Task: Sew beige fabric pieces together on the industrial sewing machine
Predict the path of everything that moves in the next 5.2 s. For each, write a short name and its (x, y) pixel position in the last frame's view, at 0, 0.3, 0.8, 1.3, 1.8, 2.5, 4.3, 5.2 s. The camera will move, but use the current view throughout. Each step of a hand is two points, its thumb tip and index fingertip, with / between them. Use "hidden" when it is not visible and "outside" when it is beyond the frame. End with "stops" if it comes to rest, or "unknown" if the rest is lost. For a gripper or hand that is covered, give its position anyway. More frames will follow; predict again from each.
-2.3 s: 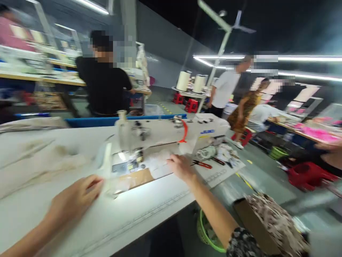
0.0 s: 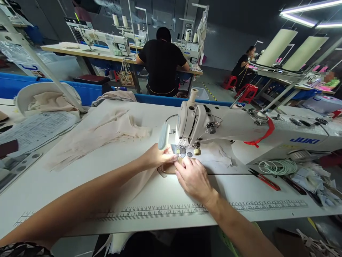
sheer beige fabric piece: (138, 181) (138, 180) (139, 180) (139, 180) (141, 171) (141, 167) hidden hidden
left hand: (177, 156)/(168, 159) (173, 158)/(169, 161) (173, 158)/(169, 160) (173, 157)/(170, 160) (173, 170)/(175, 169) (175, 162)/(176, 157) unknown
right hand: (177, 170)/(175, 164) (177, 170)/(175, 163) (183, 166)/(180, 165) (180, 168)/(176, 159) (179, 168)/(176, 164) (190, 158)/(186, 155) (164, 167)/(165, 155) (173, 167)/(171, 168)

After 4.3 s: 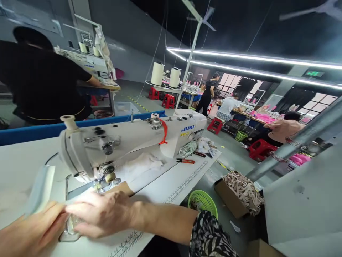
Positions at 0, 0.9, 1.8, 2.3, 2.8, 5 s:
right hand: (69, 228)/(69, 209) (89, 216)/(86, 220) (107, 199)/(99, 204) unknown

